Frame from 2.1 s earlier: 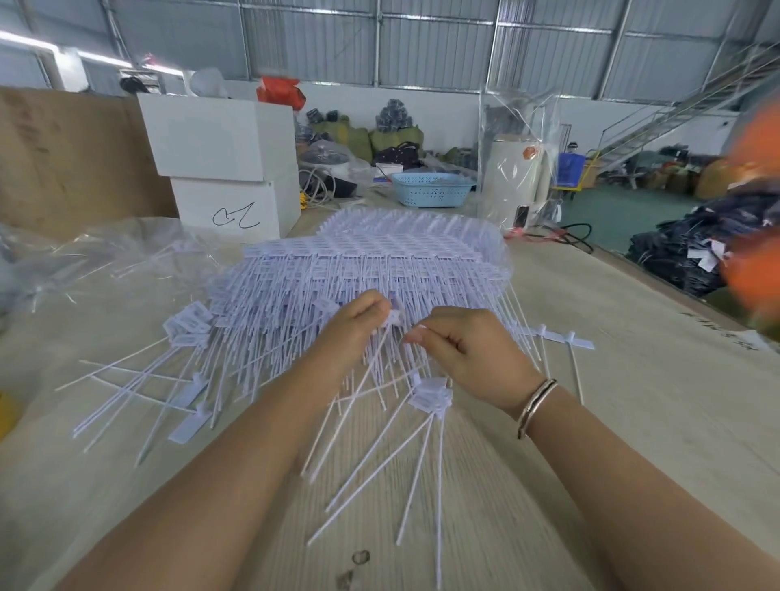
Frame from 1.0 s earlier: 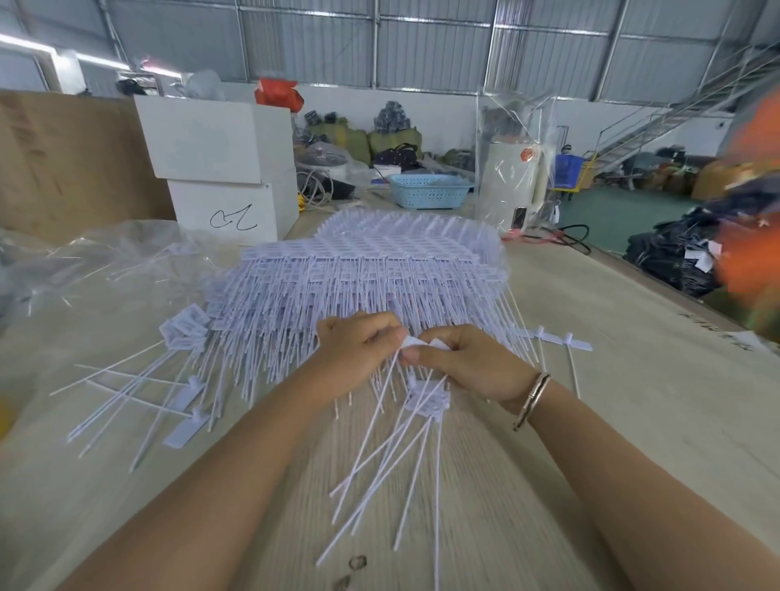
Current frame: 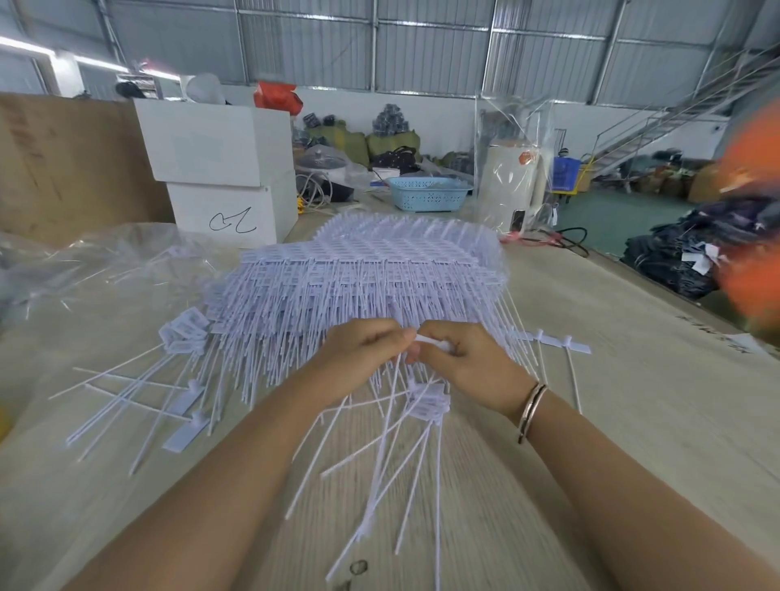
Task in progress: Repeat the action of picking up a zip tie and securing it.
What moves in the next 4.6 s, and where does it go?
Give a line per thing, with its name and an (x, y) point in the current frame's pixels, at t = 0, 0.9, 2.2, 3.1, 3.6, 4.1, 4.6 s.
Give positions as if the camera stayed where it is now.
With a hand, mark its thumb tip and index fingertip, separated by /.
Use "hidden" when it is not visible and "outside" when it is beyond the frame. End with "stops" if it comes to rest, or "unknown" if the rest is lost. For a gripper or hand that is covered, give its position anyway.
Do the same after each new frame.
bunch of white zip ties: (402, 363) (396, 350) (398, 362) (385, 367) (387, 374) (394, 370) (369, 350)
left hand: (420, 324)/(421, 354) (389, 332)/(399, 339) (396, 315)/(409, 314) (376, 342)/(404, 331) (369, 342)/(401, 325) (388, 340)/(381, 367) (370, 301)/(385, 323)
right hand: (407, 344)/(408, 360) (427, 345)/(406, 350) (389, 345)/(384, 361) (408, 352)/(410, 347) (399, 354)/(399, 348) (400, 356)/(411, 375) (411, 317)/(400, 329)

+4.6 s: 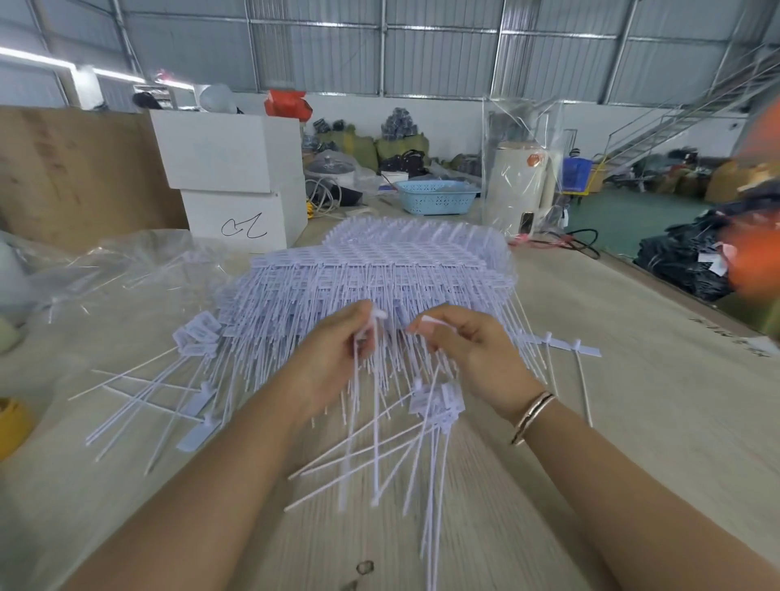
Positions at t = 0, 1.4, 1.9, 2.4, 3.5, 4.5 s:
bunch of white zip ties: (375, 353) (408, 360) (417, 400) (416, 414) (380, 426) (395, 422)
left hand: (377, 305)/(391, 327) (406, 321)/(411, 332) (388, 311)/(375, 333) (417, 344)/(380, 386) (381, 445)/(401, 382) (414, 419)/(397, 431)
right hand: (417, 321)/(406, 332) (413, 333)/(418, 359) (408, 360)/(407, 381) (455, 365)/(438, 349) (393, 440)/(390, 387) (387, 408)/(407, 405)

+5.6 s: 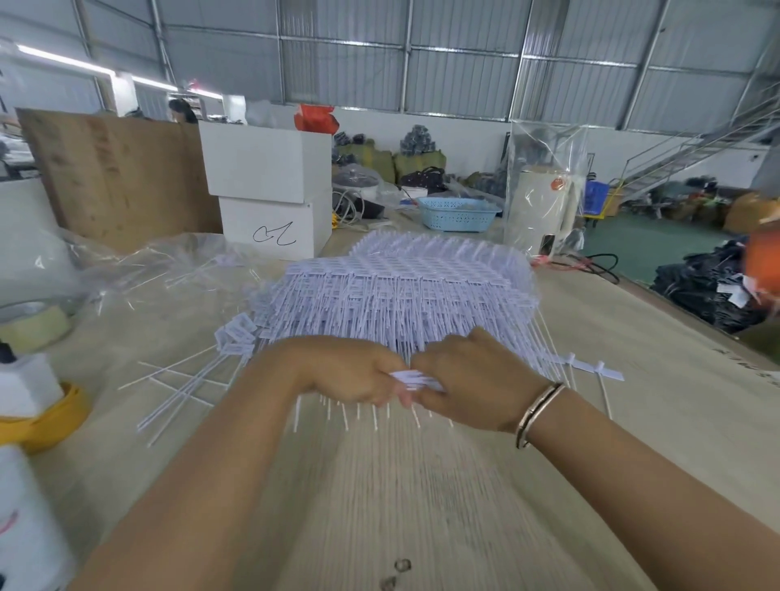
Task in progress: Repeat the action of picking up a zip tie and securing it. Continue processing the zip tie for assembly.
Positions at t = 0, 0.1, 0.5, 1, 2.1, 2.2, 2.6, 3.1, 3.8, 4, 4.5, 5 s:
bunch of white zip ties: (412, 380) (396, 357) (248, 317) (208, 349) (219, 384) stops
strip of white zip ties: hidden hidden hidden hidden (401, 289) (401, 289) (400, 286) (416, 255) (456, 358) (465, 357) (452, 337) (402, 379)
left hand: (407, 388)/(413, 404) (388, 369)/(387, 382) (240, 338)/(235, 340) (230, 377)/(200, 356) (409, 346)/(410, 340) (414, 356)/(415, 343) (420, 361)/(423, 343) (408, 340)/(414, 326) (449, 352)/(461, 324) (453, 342)/(452, 343) (450, 297)/(436, 314) (423, 346)/(421, 362)
right hand: (405, 382)/(411, 372) (391, 368)/(388, 327) (360, 359)/(354, 321) (390, 352)/(391, 336) (453, 296)/(464, 319) (463, 286)/(467, 290) (443, 276)/(440, 270) (441, 245)/(449, 240) (443, 361)/(452, 340) (473, 358)/(487, 362) (450, 338)/(478, 361) (466, 394)/(481, 411)

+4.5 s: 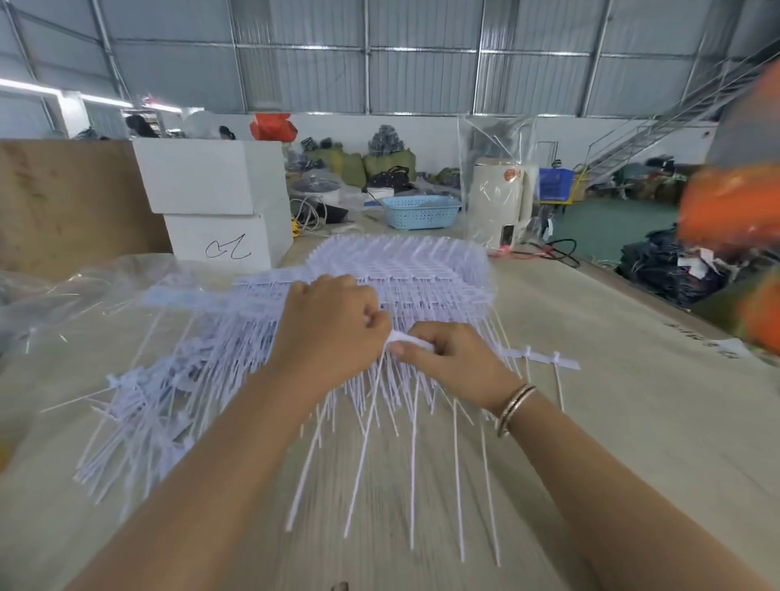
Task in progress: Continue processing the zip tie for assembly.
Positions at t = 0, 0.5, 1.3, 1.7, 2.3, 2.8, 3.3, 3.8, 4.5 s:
strip of white zip ties: (378, 344) (337, 392) (325, 403) (320, 406) (314, 404) (313, 404) (313, 406) (318, 409) (327, 407)
left hand: (385, 301)/(372, 319) (367, 353)/(368, 369) (383, 345)/(385, 379) (388, 377)/(401, 368) (380, 372)/(375, 401) (385, 367)/(376, 398) (384, 370)/(387, 372) (372, 372)/(365, 402) (364, 352)/(366, 373)
right hand: (388, 343)/(421, 363) (415, 397)/(431, 413) (402, 359)/(398, 375) (409, 378)/(402, 385) (392, 380)/(388, 362) (388, 382)/(415, 393) (383, 371)/(401, 373) (381, 397)/(412, 398) (386, 357)/(406, 375)

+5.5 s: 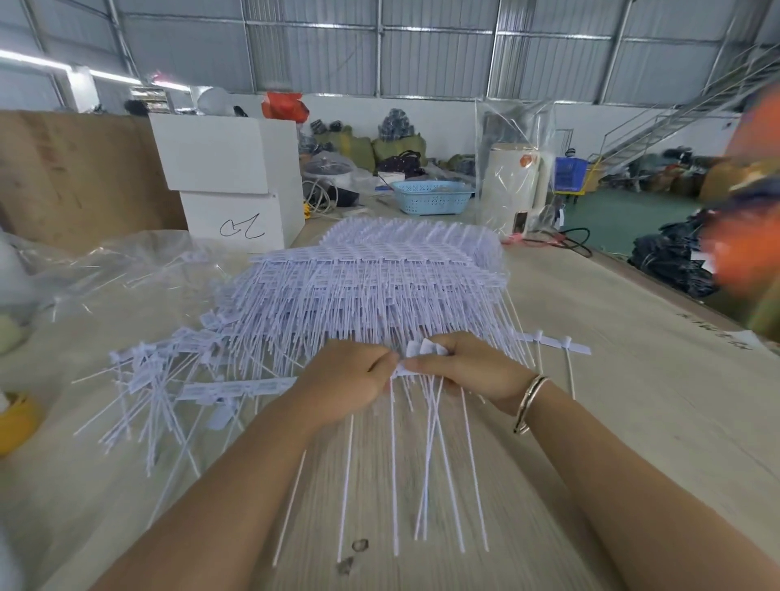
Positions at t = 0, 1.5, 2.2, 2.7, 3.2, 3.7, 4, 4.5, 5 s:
strip of white zip ties: (372, 388) (385, 389) (400, 385) (401, 384) (393, 379) (407, 389) (409, 387) (406, 370) (407, 367)
left hand: (395, 349)/(381, 385) (400, 366)/(409, 360) (391, 360)/(384, 382) (402, 351)/(395, 380) (394, 338)/(396, 363) (408, 362)/(412, 356) (406, 360)/(389, 378) (393, 332)/(393, 351) (406, 323)/(405, 342)
right hand: (403, 362)/(443, 364) (411, 350)/(443, 358) (406, 378)/(445, 369) (403, 378)/(402, 377) (416, 343)/(430, 354) (407, 382)/(418, 384) (402, 383)/(415, 384) (400, 356)/(425, 354) (405, 341)/(424, 346)

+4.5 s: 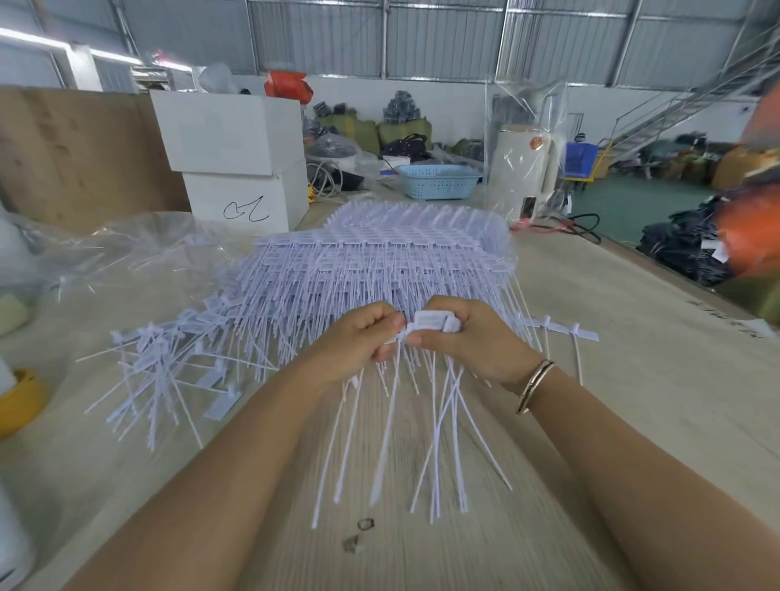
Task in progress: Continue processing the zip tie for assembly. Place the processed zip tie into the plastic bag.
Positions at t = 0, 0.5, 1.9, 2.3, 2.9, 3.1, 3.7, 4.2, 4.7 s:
strip of white zip ties: (412, 353) (413, 350) (419, 369) (428, 372) (440, 360) (440, 368) (450, 365) (437, 367) (449, 350)
left hand: (399, 316)/(399, 334) (413, 306)/(412, 325) (405, 359)/(400, 358) (424, 349)/(414, 379) (399, 328)/(398, 340) (400, 355)/(407, 336) (401, 344)/(387, 364) (420, 335)/(406, 361) (375, 288)/(383, 318)
right hand: (406, 340)/(432, 338) (411, 325)/(431, 329) (411, 365)/(431, 364) (415, 371)/(429, 375) (422, 340)/(423, 333) (420, 365)/(410, 353) (443, 344)/(431, 333) (408, 360)/(429, 363) (423, 312)/(446, 327)

